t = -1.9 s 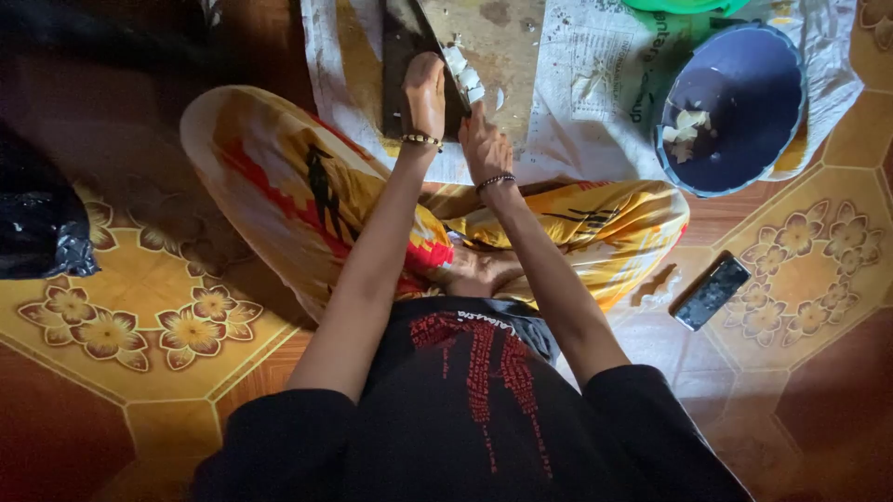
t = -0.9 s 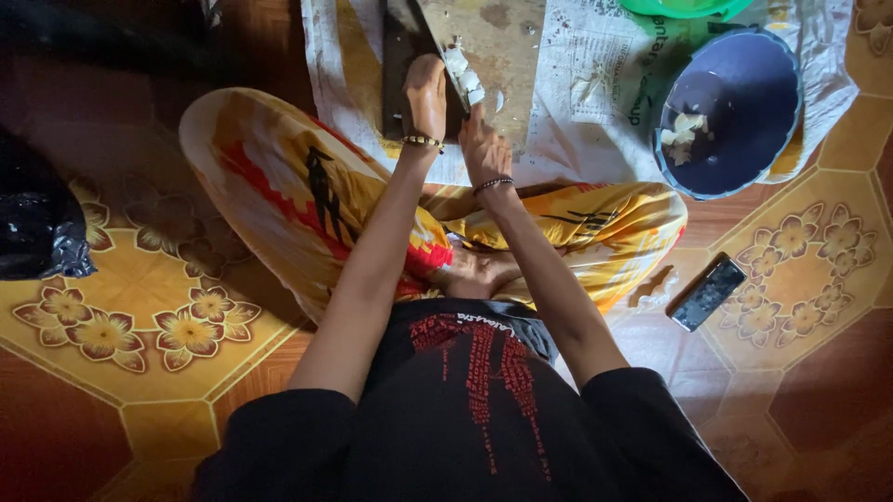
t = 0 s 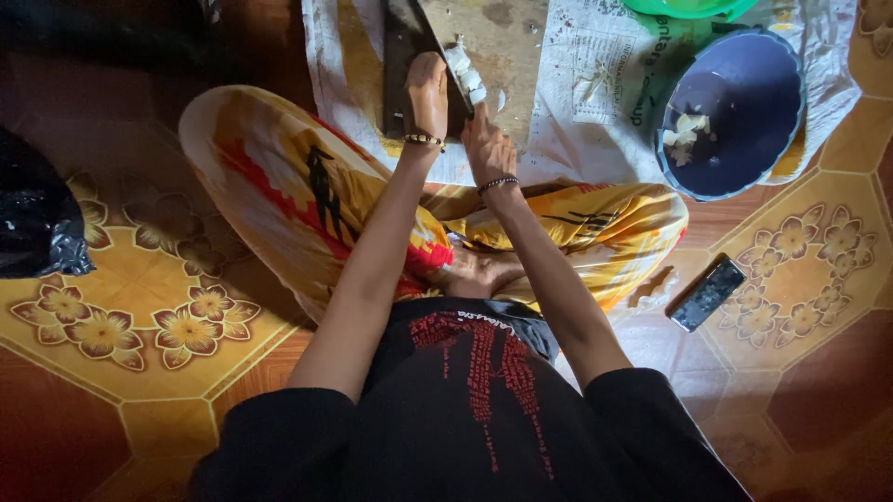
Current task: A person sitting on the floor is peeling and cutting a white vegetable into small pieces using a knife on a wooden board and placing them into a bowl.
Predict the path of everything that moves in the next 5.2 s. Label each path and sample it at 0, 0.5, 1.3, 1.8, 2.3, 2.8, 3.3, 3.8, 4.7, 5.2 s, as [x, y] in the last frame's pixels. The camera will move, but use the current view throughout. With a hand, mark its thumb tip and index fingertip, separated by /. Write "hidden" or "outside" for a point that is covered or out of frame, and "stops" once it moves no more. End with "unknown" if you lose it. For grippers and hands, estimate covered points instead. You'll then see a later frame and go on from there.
red-handled knife: [455, 81] [456, 92] [460, 84] [456, 96] [455, 83] [463, 92] [459, 86] [521, 93] [537, 76] [750, 0]
bunch of white vegetable slices: [466, 74] [466, 74] [466, 74] [466, 74] [466, 74] [466, 74] [466, 74] [461, 70] [524, 37] hidden
left hand: [445, 75]/[445, 65] [434, 78]/[434, 74] [441, 76]/[442, 71] [441, 77]/[441, 69] [442, 75]/[441, 68] [440, 69]/[439, 67] [440, 75]/[441, 71] [435, 65]/[454, 32] [519, 45]/[528, 21] unknown
right hand: [469, 124]/[485, 101] [472, 137]/[490, 117] [472, 131]/[490, 109] [474, 142]/[488, 127] [469, 128]/[487, 104] [475, 140]/[493, 118] [471, 136]/[491, 118] [521, 137]/[524, 136] [537, 109]/[539, 105] [720, 41]/[747, 26]

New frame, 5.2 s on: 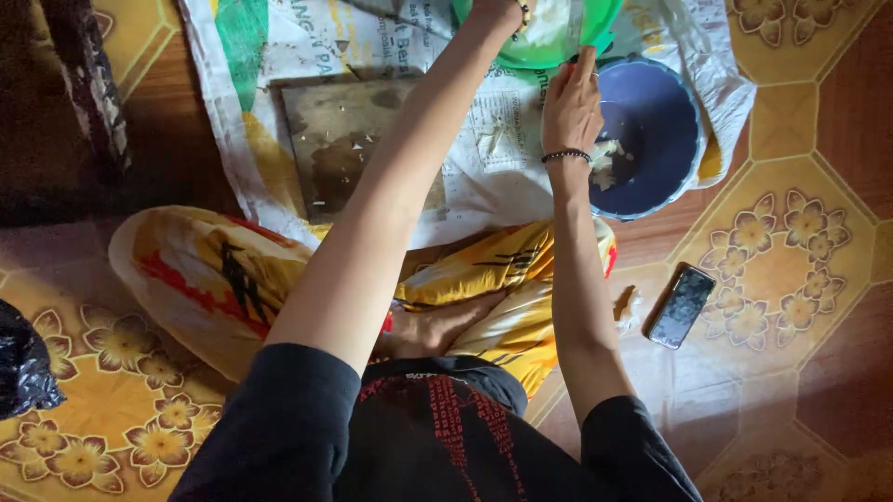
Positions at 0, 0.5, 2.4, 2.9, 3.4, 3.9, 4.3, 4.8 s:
red-handled knife: [576, 31] [576, 97] [560, 161] [559, 147] [518, 148] [508, 151] [500, 155] [460, 168]
white vegetable chunk: hidden hidden hidden [454, 31] [344, 94] [351, 103] [355, 111] [361, 111]
right hand: [567, 69]/[583, 52] [582, 124]/[578, 110] [570, 198]/[564, 188] [558, 193]/[557, 179] [527, 193]/[525, 178] [511, 192]/[511, 198] [500, 199]/[502, 198] [469, 209]/[478, 206]

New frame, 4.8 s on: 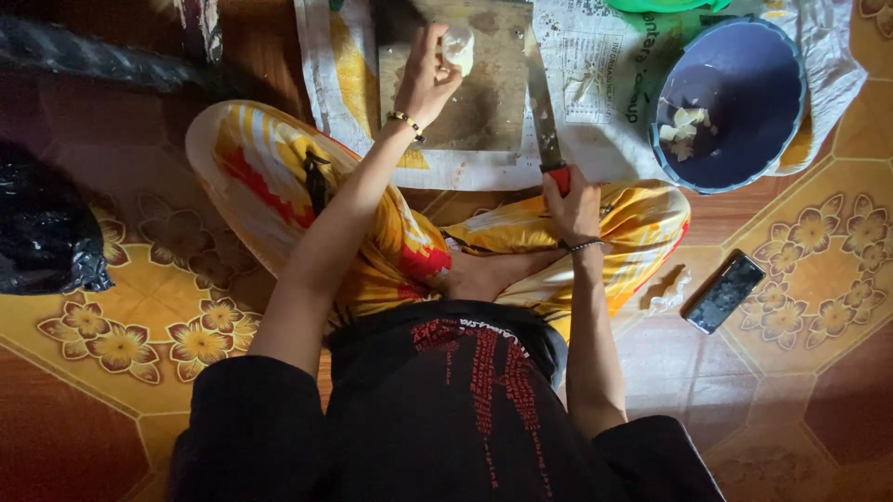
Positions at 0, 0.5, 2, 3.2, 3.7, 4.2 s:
red-handled knife: [547, 132] [511, 106] [476, 88] [477, 84] [471, 82] [470, 89]
white vegetable chunk: [458, 50] [462, 74] [460, 76] [463, 74] [470, 76] [468, 80]
left hand: [458, 73]/[451, 31] [449, 90]/[460, 56] [408, 84]/[417, 73] [452, 73]/[452, 69] [449, 81]/[453, 69] [453, 82]/[453, 75]
right hand: [546, 178]/[555, 177] [505, 156]/[513, 154] [484, 130]/[491, 119] [480, 129]/[492, 106] [484, 130]/[497, 115] [485, 120]/[501, 98]

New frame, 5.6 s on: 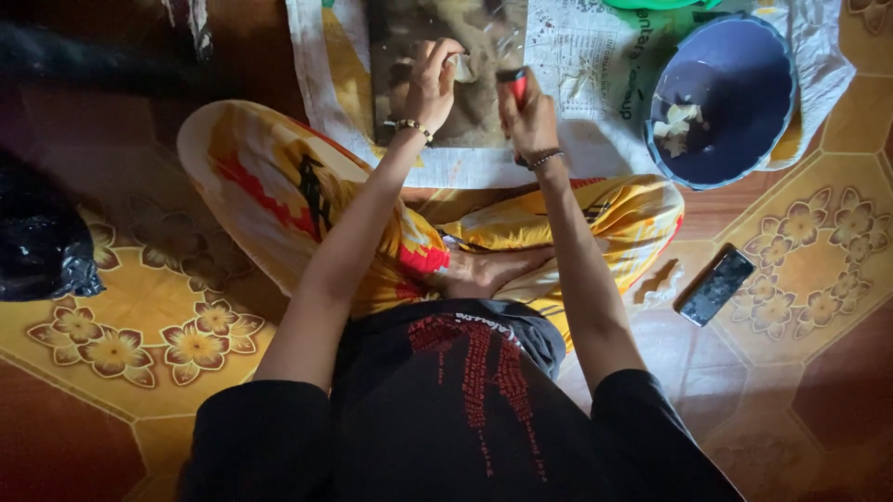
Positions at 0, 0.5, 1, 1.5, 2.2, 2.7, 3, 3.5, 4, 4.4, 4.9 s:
red-handled knife: [511, 63] [533, 35] [539, 37] [509, 93] [470, 109] [477, 90] [526, 97] [525, 80] [523, 81] [528, 84] [520, 87]
white vegetable chunk: [459, 66] [450, 62] [447, 55] [455, 88] [453, 72] [455, 82] [469, 93] [475, 99] [475, 102] [477, 106] [477, 110]
white vegetable half piece: hidden [493, 52] [488, 30] stops
left hand: [446, 67]/[461, 52] [444, 72]/[446, 40] [439, 66]/[446, 34] [450, 95]/[446, 77] [448, 94]/[458, 80] [447, 99]/[456, 77] [463, 109]/[463, 65] [460, 117]/[489, 72] [459, 113]/[488, 87] [466, 116]/[493, 86] [458, 123]/[489, 95]
right hand: [501, 98]/[505, 74] [504, 49]/[525, 37] [519, 35]/[538, 20] [510, 122]/[520, 121] [477, 151]/[495, 132] [483, 127]/[498, 112] [499, 125]/[516, 117] [486, 106]/[511, 83] [487, 108]/[507, 87] [492, 112]/[512, 90] [486, 113]/[503, 97]

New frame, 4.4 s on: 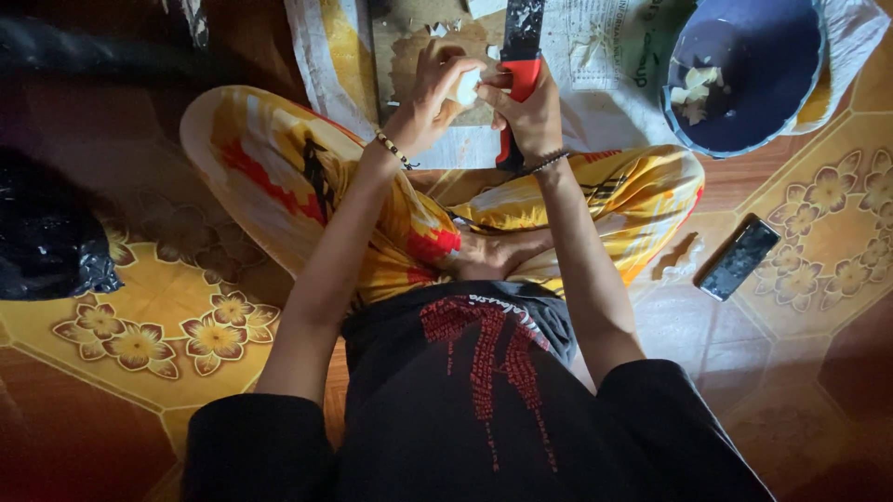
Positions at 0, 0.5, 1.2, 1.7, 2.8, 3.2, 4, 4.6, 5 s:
red-handled knife: [520, 59] [512, 62] [481, 61] [464, 75] [461, 82] [452, 70] [458, 84] [454, 75] [464, 65]
white vegetable chunk: [466, 85] [467, 89] [440, 46] [435, 37] [434, 42] [440, 51] [433, 47] [433, 49] [437, 54]
left hand: [458, 96]/[481, 63] [451, 104]/[478, 73] [435, 68]/[433, 36] [436, 61]/[442, 35] [431, 68]/[441, 49] [434, 58]/[437, 56] [431, 64]/[439, 52] stops
right hand: [483, 91]/[504, 66] [477, 92]/[494, 74] [484, 93]/[498, 96] [482, 122]/[498, 107] [472, 125]/[488, 103] [461, 102]/[477, 80] [468, 128]/[487, 106] [461, 112]/[480, 90] [472, 106]/[490, 90]

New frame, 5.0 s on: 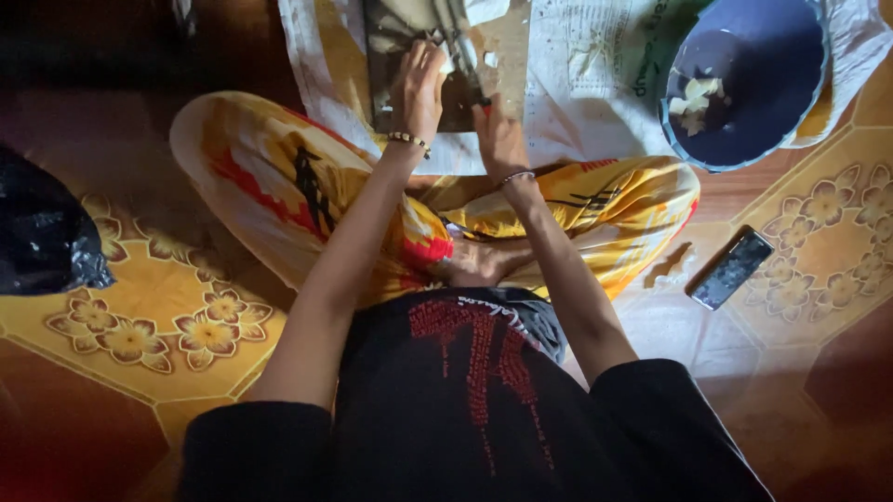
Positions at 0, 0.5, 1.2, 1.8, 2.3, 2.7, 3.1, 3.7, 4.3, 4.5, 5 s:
red-handled knife: [469, 70] [531, 61] [519, 67] [519, 70] [546, 57] [555, 55] [497, 71] [465, 78] [453, 66] [459, 73] [464, 85]
white vegetable chunk: [444, 59] [466, 68] [471, 92] [477, 102] [472, 111] [443, 66] stops
left hand: [437, 75]/[446, 51] [453, 89]/[468, 44] [457, 107]/[483, 80] [457, 104]/[489, 88] [459, 114]/[485, 84] [427, 81]/[437, 32] [442, 74]/[452, 46] [442, 69]/[453, 49] stops
right hand: [476, 112]/[493, 96] [490, 84]/[519, 65] [493, 98]/[515, 72] [492, 106]/[510, 80] [515, 75]/[538, 52] [545, 88]/[558, 62] [505, 107]/[512, 110] [478, 130]/[496, 116] [464, 107]/[483, 90] [465, 123]/[488, 103] [474, 136]/[490, 121]

